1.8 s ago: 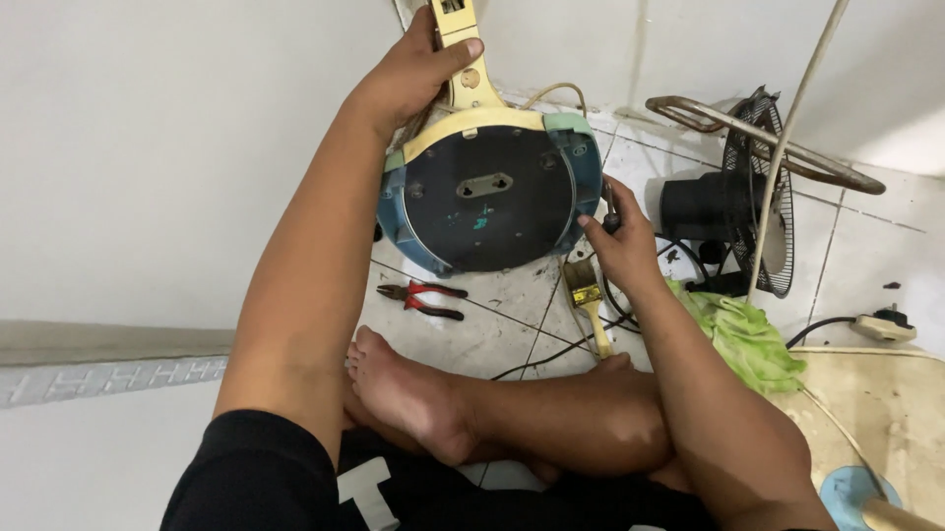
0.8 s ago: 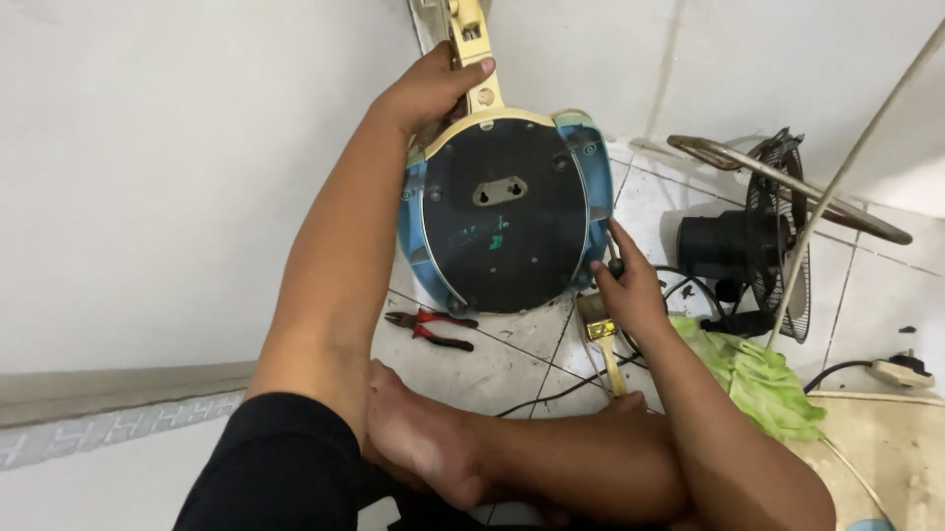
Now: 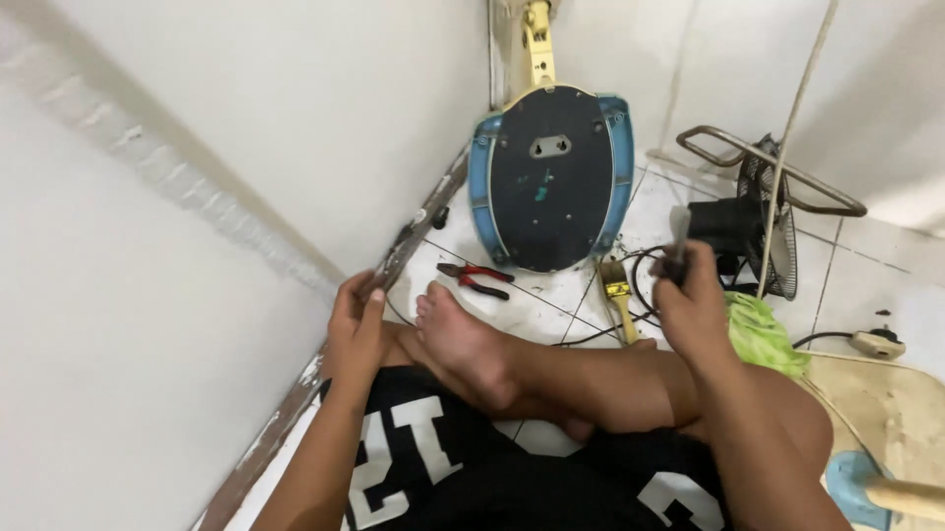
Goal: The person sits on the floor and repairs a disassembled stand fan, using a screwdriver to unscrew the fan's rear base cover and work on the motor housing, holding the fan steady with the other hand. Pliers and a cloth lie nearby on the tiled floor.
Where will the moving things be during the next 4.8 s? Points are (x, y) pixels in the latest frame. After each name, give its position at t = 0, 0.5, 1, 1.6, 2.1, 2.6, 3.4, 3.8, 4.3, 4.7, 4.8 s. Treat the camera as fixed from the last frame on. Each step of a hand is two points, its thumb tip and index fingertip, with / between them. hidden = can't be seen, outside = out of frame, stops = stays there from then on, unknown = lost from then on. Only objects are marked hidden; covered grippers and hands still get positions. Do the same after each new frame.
blue and cream fan body with dark base cover: (551, 170) (551, 170) (551, 170) (552, 136) (545, 140) (547, 142) (538, 169) (540, 181) (540, 197) stops
black-handled screwdriver: (676, 254) (864, 452) (816, 326) (641, 88) (620, 108) (654, 82) (628, 119) (629, 123) (622, 132) stops
left hand: (382, 288)/(372, 267) (493, 386)/(496, 346) (495, 352)/(452, 361) (506, 145)/(459, 131) (508, 148)/(460, 146) (494, 138)/(464, 139) (501, 162)/(468, 164) (500, 174)/(468, 181) (493, 178)/(463, 191) stops
right hand: (665, 285)/(669, 246) (816, 489)/(859, 395) (798, 357)/(803, 300) (646, 119)/(652, 96) (623, 120)/(629, 100) (647, 98)/(660, 79) (624, 138)/(633, 124) (623, 139)/(637, 125) (614, 147)/(628, 134) stops

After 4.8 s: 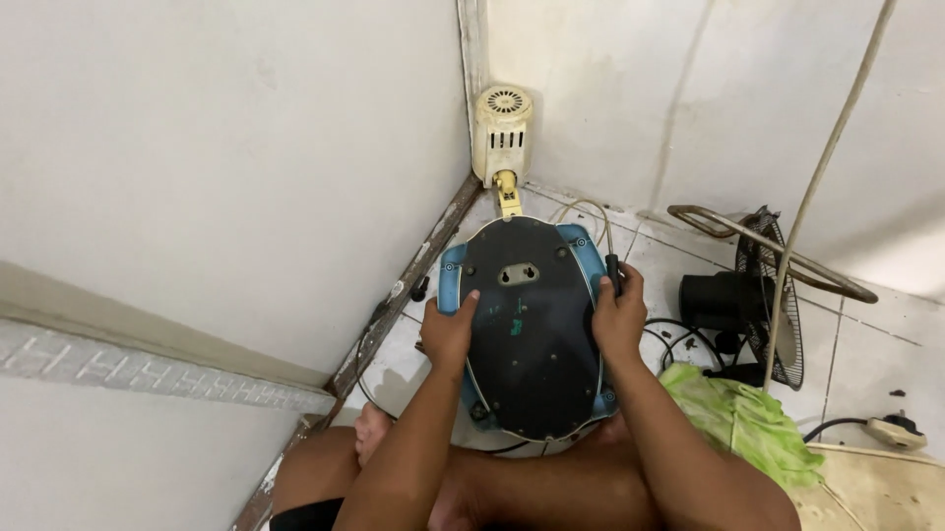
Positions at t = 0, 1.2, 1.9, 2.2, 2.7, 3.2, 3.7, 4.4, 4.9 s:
blue and cream fan body with dark base cover: (527, 314) (511, 340) (529, 344) (524, 347) (531, 340) stops
black-handled screwdriver: (611, 263) (578, 262) (609, 357) (634, 418) (627, 434) (623, 429) (604, 381) (607, 408) (601, 410)
left hand: (477, 294)/(442, 300) (525, 370)/(494, 301) (549, 385)/(536, 331) (512, 361)/(443, 303) (494, 340)/(436, 306) stops
right hand: (605, 279)/(621, 264) (583, 272)/(589, 257) (625, 378)/(626, 364) (659, 432)/(657, 421) (642, 446)/(643, 435) (643, 453)/(643, 433) (617, 393)/(619, 381) (623, 423)/(624, 413) (612, 426)/(614, 416)

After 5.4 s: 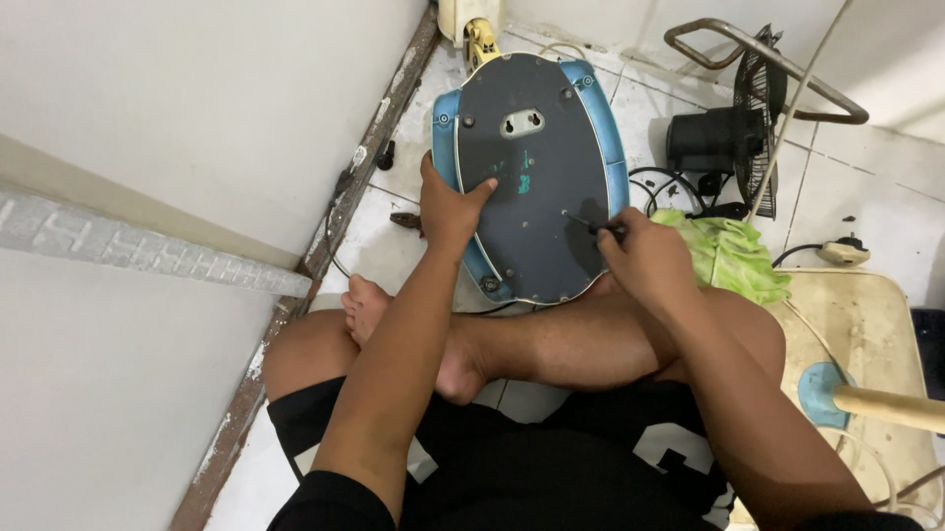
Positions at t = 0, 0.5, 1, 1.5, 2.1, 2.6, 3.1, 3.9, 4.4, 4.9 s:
black-handled screwdriver: (596, 229) (592, 205) (578, 218) (594, 212) (594, 211) (589, 201) (587, 216) (583, 211) (585, 218) (588, 245)
left hand: (491, 179)/(428, 152) (492, 178)/(427, 151) (493, 179)/(428, 152) (490, 180)/(425, 155) (485, 180)/(427, 152) (522, 191)/(504, 147) (573, 224)/(582, 210) (567, 228)/(569, 208) (556, 232)/(563, 210) (547, 230)/(555, 204)
right hand: (605, 237)/(614, 230) (609, 216)/(604, 197) (589, 230)/(609, 215) (603, 201)/(622, 189) (583, 215)/(597, 204) (583, 212)/(597, 200) (582, 226)/(593, 205) (594, 221)/(592, 193) (603, 221)/(593, 190) (597, 264)/(589, 229)

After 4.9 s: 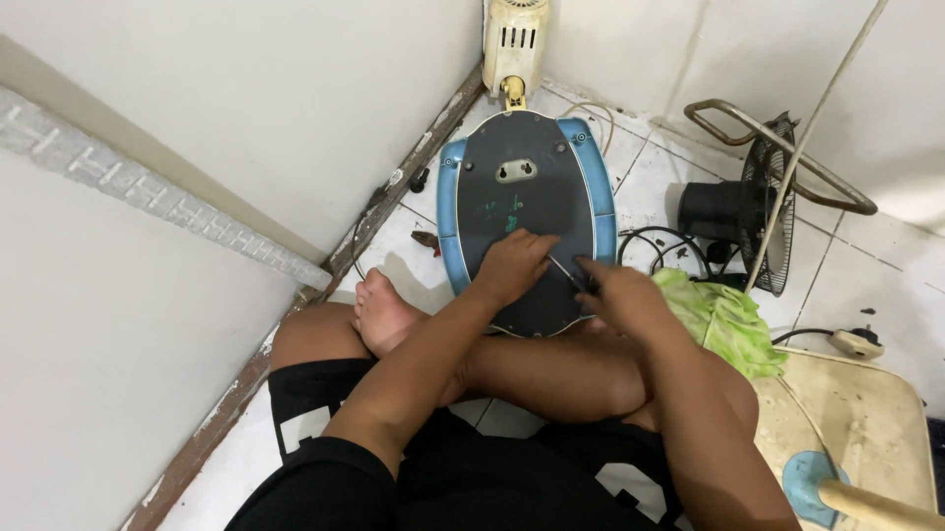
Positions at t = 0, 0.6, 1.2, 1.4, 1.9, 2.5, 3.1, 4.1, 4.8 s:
black-handled screwdriver: (579, 282) (575, 275) (574, 272) (581, 267) (576, 260) (557, 279) (552, 276) (561, 263) (566, 227)
left hand: (543, 263)/(554, 240) (425, 225)/(428, 203) (384, 223)/(393, 215) (432, 212)/(414, 191) (495, 261)/(439, 208) stops
right hand: (585, 301)/(582, 267) (572, 298)/(580, 276) (567, 296)/(576, 277) (574, 289)/(584, 274) (578, 284)/(576, 256) (564, 296)/(560, 278) (554, 292)/(559, 275) (564, 280)/(563, 265) (570, 239)/(571, 227)

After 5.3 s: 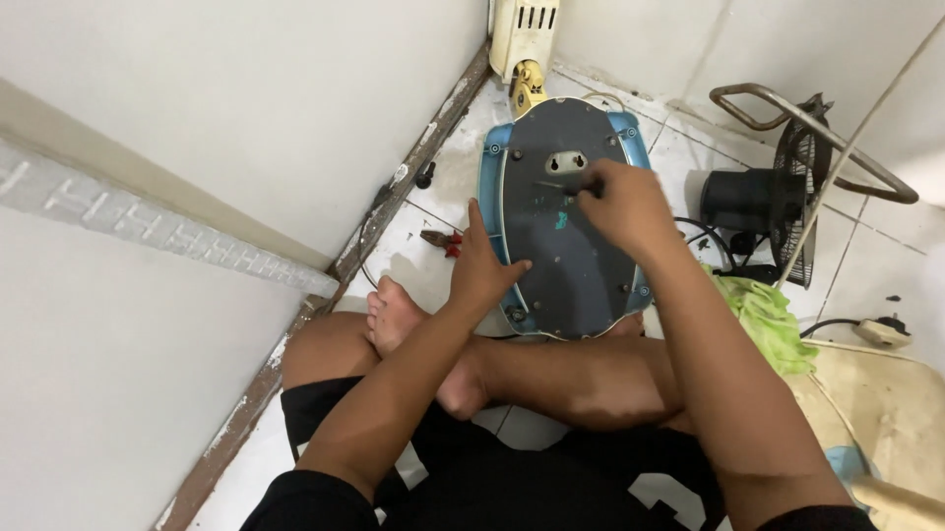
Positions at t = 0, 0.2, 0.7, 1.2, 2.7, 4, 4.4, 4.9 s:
black-handled screwdriver: (576, 186) (610, 193) (622, 221) (624, 222) (586, 196) (582, 186) (593, 193) (595, 185)
left hand: (527, 262)/(469, 202) (526, 261)/(468, 202) (527, 263)/(469, 202) (527, 264)/(470, 203) (525, 262)/(469, 202) (525, 257)/(466, 203) (532, 238)/(498, 188) (585, 199)/(581, 200)
right hand: (589, 200)/(590, 188) (625, 204)/(625, 192) (644, 233)/(640, 223) (643, 233)/(638, 223) (597, 196)/(617, 193) (588, 197)/(590, 179) (596, 178)/(615, 174) (590, 181)/(611, 173)

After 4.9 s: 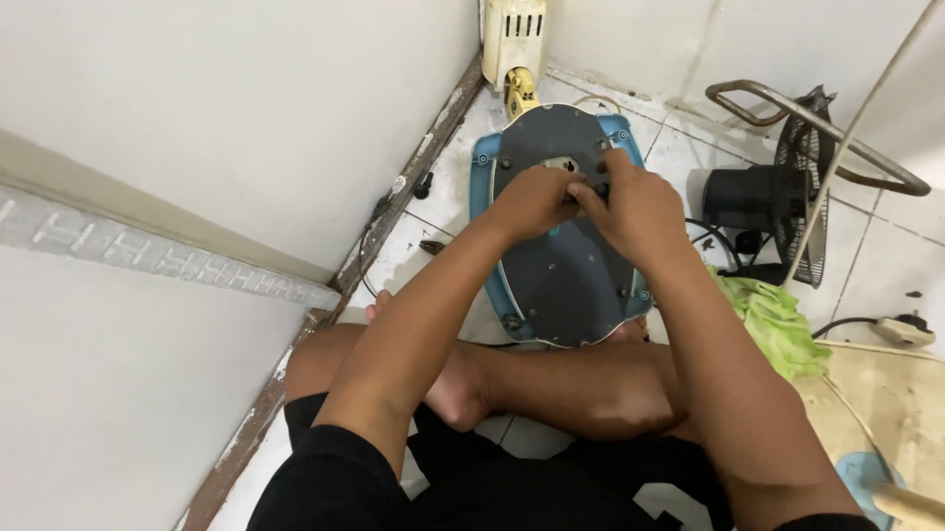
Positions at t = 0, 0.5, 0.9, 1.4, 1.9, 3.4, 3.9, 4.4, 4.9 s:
black-handled screwdriver: (588, 189) (594, 182) (587, 195) (578, 198) (587, 195) (603, 210) (683, 176) (656, 182) (610, 271)
left hand: (579, 203)/(575, 205) (590, 203)/(583, 196) (586, 212)/(595, 195) (587, 214)/(594, 191) (587, 214)/(591, 190) (561, 218)/(562, 205) (468, 198)/(466, 188) (408, 256)/(404, 252) (418, 235)/(416, 220)
right hand: (581, 187)/(603, 176) (599, 197)/(605, 180) (607, 200)/(606, 193) (592, 203)/(577, 196) (600, 202)/(585, 177) (606, 227)/(611, 200) (706, 190)/(713, 174) (685, 197)/(687, 183) (625, 281)/(627, 267)

